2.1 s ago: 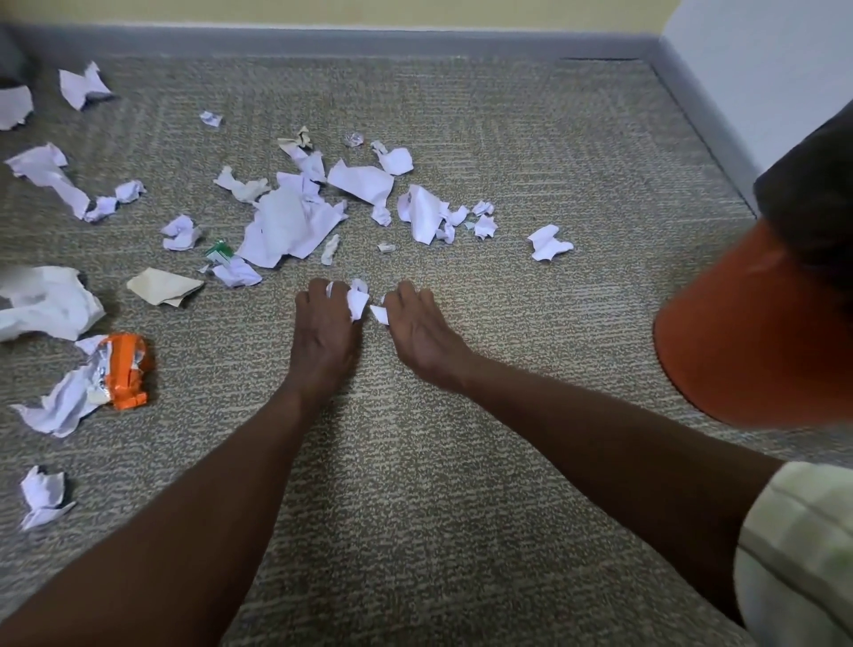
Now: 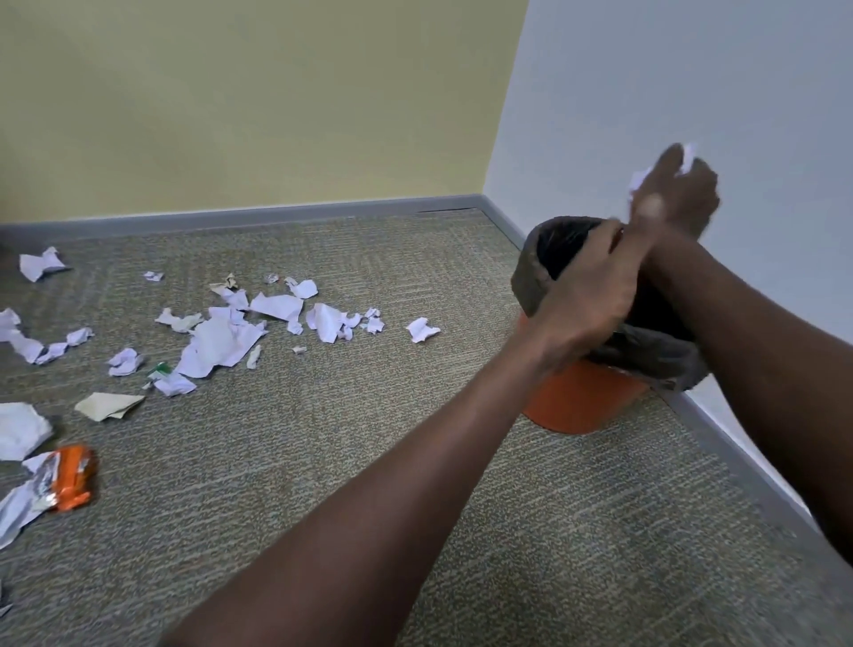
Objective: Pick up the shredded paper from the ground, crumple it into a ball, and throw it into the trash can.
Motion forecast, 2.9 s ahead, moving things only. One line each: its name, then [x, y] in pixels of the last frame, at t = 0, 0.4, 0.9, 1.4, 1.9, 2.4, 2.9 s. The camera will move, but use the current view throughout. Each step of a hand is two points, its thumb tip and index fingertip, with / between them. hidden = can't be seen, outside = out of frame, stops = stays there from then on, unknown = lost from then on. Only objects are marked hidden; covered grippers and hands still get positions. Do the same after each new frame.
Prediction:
left hand: [678, 184]/[651, 214] [508, 225]/[534, 271] [295, 122]/[308, 190] outside outside outside outside
right hand: [684, 141]/[649, 172] [612, 228]/[621, 239] [357, 130]/[363, 155] [84, 287]/[109, 290] [74, 435]/[99, 416] outside outside

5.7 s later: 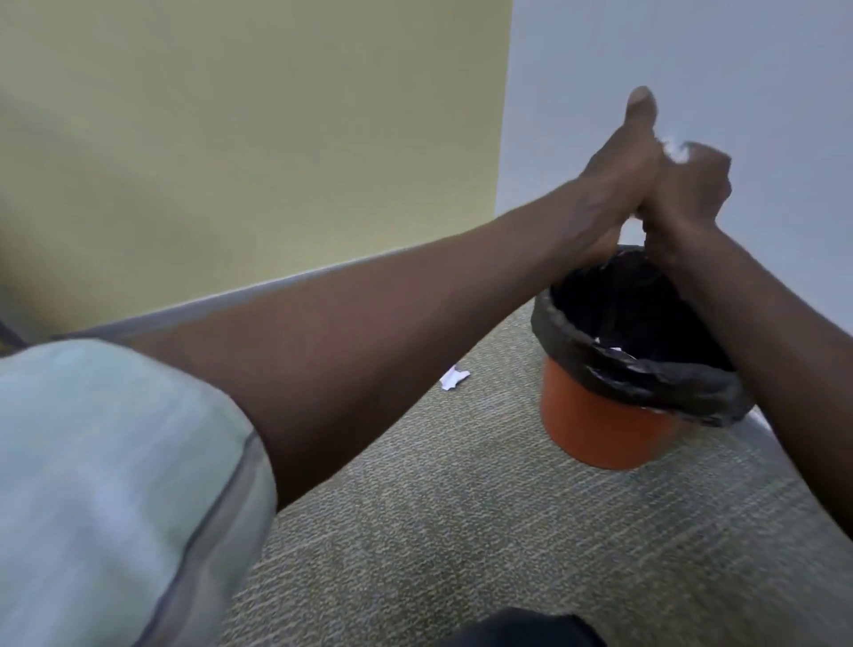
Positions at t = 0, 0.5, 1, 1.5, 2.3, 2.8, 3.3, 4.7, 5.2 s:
orange wrapper with white paper: [137, 572] [137, 572] [137, 572] [137, 572] [126, 568] [114, 581] [138, 591] hidden [488, 167]
large crumpled white tissue: [85, 530] [85, 530] [85, 530] [85, 530] [85, 530] [109, 517] [119, 534] hidden [482, 168]
left hand: [621, 129]/[643, 189] [429, 148]/[424, 191] [91, 318]/[137, 345] outside [26, 540]/[13, 546] [49, 498]/[63, 500] [101, 544]/[103, 538] unknown
right hand: [638, 137]/[648, 172] [565, 221]/[599, 210] [239, 332]/[260, 305] [104, 576]/[130, 525] [113, 610]/[113, 577] [102, 614]/[108, 568] [138, 582]/[137, 585] unknown

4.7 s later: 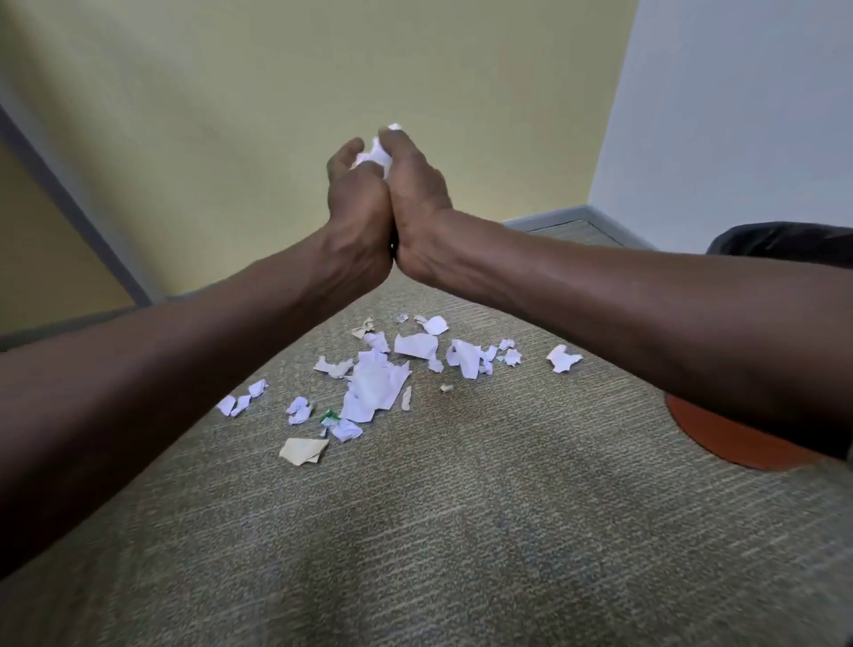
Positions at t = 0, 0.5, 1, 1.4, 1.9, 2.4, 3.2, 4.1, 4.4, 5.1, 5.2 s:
orange wrapper with white paper: hidden [737, 115] outside hidden hidden hidden hidden hidden hidden hidden hidden
large crumpled white tissue: hidden [742, 114] outside hidden hidden hidden hidden hidden hidden hidden hidden
beige paper piece: [304, 451] [304, 451] [304, 451] [304, 451] [304, 451] [304, 451] [322, 459] hidden hidden [663, 215] [698, 197]
green wrapper: [329, 418] [329, 418] [329, 418] [329, 418] [329, 418] [329, 418] hidden hidden hidden hidden [682, 164]
bunch of torn white paper: [465, 358] [465, 358] [465, 358] [465, 358] [465, 358] [465, 358] [457, 355] [409, 301] [472, 262] [659, 180] [697, 161]

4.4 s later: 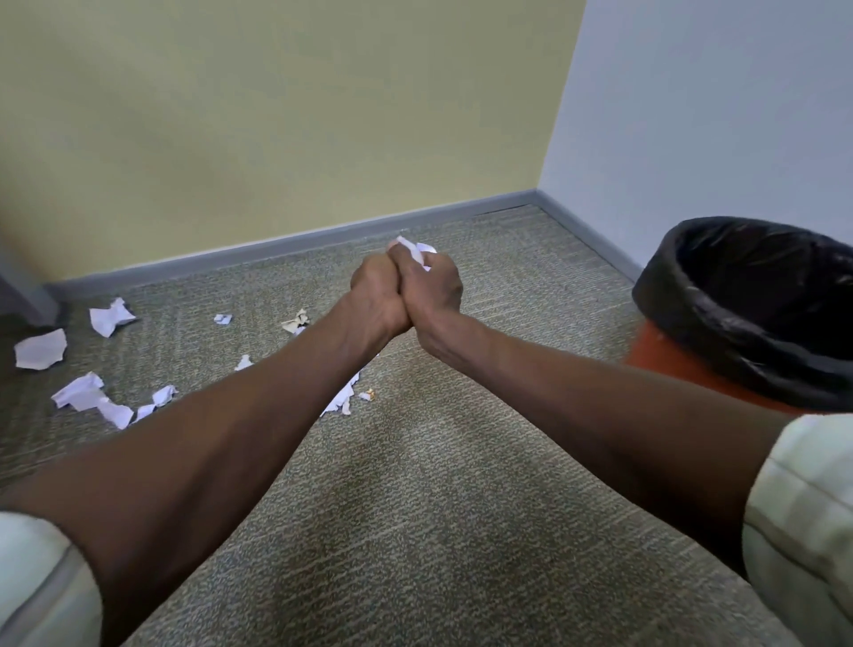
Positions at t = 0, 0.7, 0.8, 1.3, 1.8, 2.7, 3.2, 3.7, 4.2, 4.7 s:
beige paper piece: hidden [641, 206] [677, 187] hidden hidden hidden hidden hidden hidden hidden
green wrapper: hidden hidden [654, 149] [604, 247] [456, 314] [401, 336] hidden hidden hidden hidden
bunch of torn white paper: [414, 252] [625, 166] [667, 145] [730, 291] [729, 307] stops
jagged white paper scraps: [512, 353] [512, 353] [512, 353] [512, 353] [512, 353] [455, 343] [467, 365] [475, 368] [460, 351] [460, 350]
torn white paper pieces: [355, 339] [355, 339] [355, 339] [355, 339] [355, 339] [382, 333] [412, 349] [424, 340] [391, 319] [384, 320]
left hand: [399, 264]/[417, 260] [622, 83]/[681, 131] [648, 78]/[724, 118] [594, 200]/[601, 229] [449, 321]/[456, 322] [402, 343]/[391, 334] [417, 348]/[413, 357] [424, 337]/[426, 355] [393, 321]/[382, 325] [390, 324]/[389, 320]
right hand: [391, 238]/[401, 253] [615, 148]/[617, 170] [665, 130]/[667, 151] [737, 230]/[744, 250] [571, 239]/[567, 243] [440, 364]/[445, 350] [478, 366]/[465, 360] [472, 364]/[480, 361] [459, 349]/[460, 344] [465, 351]/[451, 346]

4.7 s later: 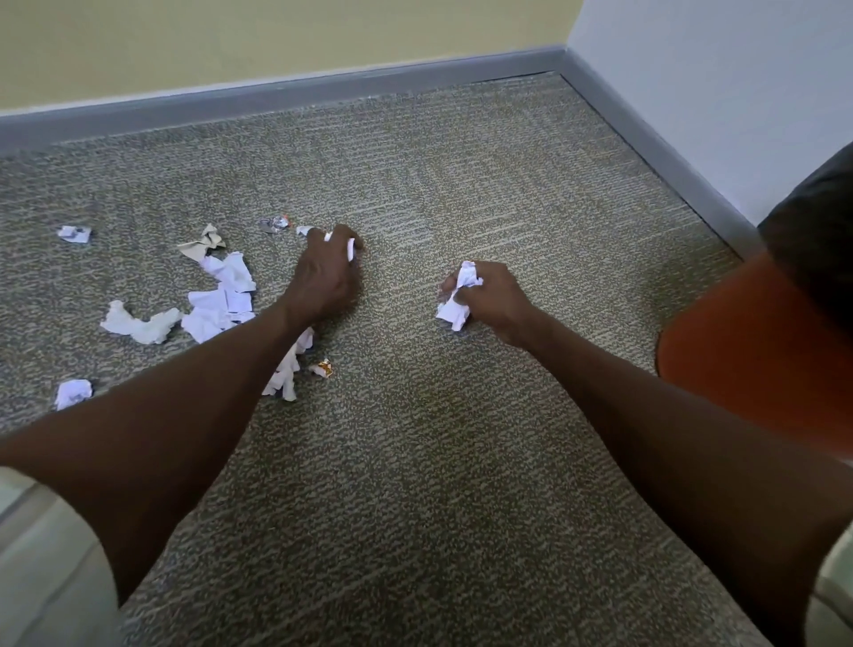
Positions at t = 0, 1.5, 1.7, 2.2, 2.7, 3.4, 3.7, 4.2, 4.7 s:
jagged white paper scraps: [458, 296] [622, 165] outside outside outside hidden hidden hidden hidden
torn white paper pieces: [345, 245] [570, 125] outside outside outside hidden hidden hidden hidden
left hand: [353, 253]/[353, 245] [588, 138]/[605, 167] [840, 16]/[830, 55] outside unknown
right hand: [465, 299]/[446, 293] [608, 173]/[610, 189] outside outside outside [336, 191]/[335, 145] [164, 314]/[163, 265] [110, 438]/[64, 361] outside/[82, 399]

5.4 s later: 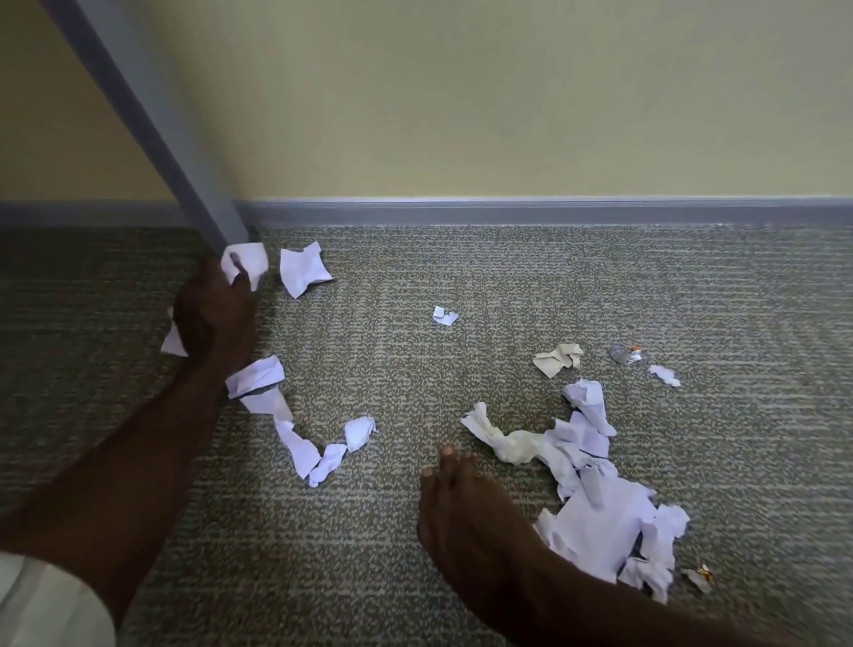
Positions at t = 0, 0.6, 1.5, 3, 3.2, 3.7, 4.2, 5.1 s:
flat white paper pieces: [175, 339] [180, 327] [288, 245] [328, 433] [324, 422] [299, 412] [288, 456] [523, 617]
torn white paper strip: [269, 400] [269, 400] [269, 400] [269, 400] [269, 400] [323, 489] [356, 540] [737, 540]
left hand: [229, 261]/[216, 278] [191, 320]/[150, 338] [287, 249]/[279, 250] [308, 413]/[291, 411] [300, 410]/[284, 413] [271, 404]/[271, 401] [271, 440]/[274, 436] [501, 537]/[476, 543]
right hand: [439, 477]/[457, 491] [457, 512]/[461, 517] [460, 516]/[468, 518] [451, 372]/[452, 378] [430, 356]/[435, 315] [313, 521]/[324, 465] [375, 561]/[373, 565] outside/[826, 578]

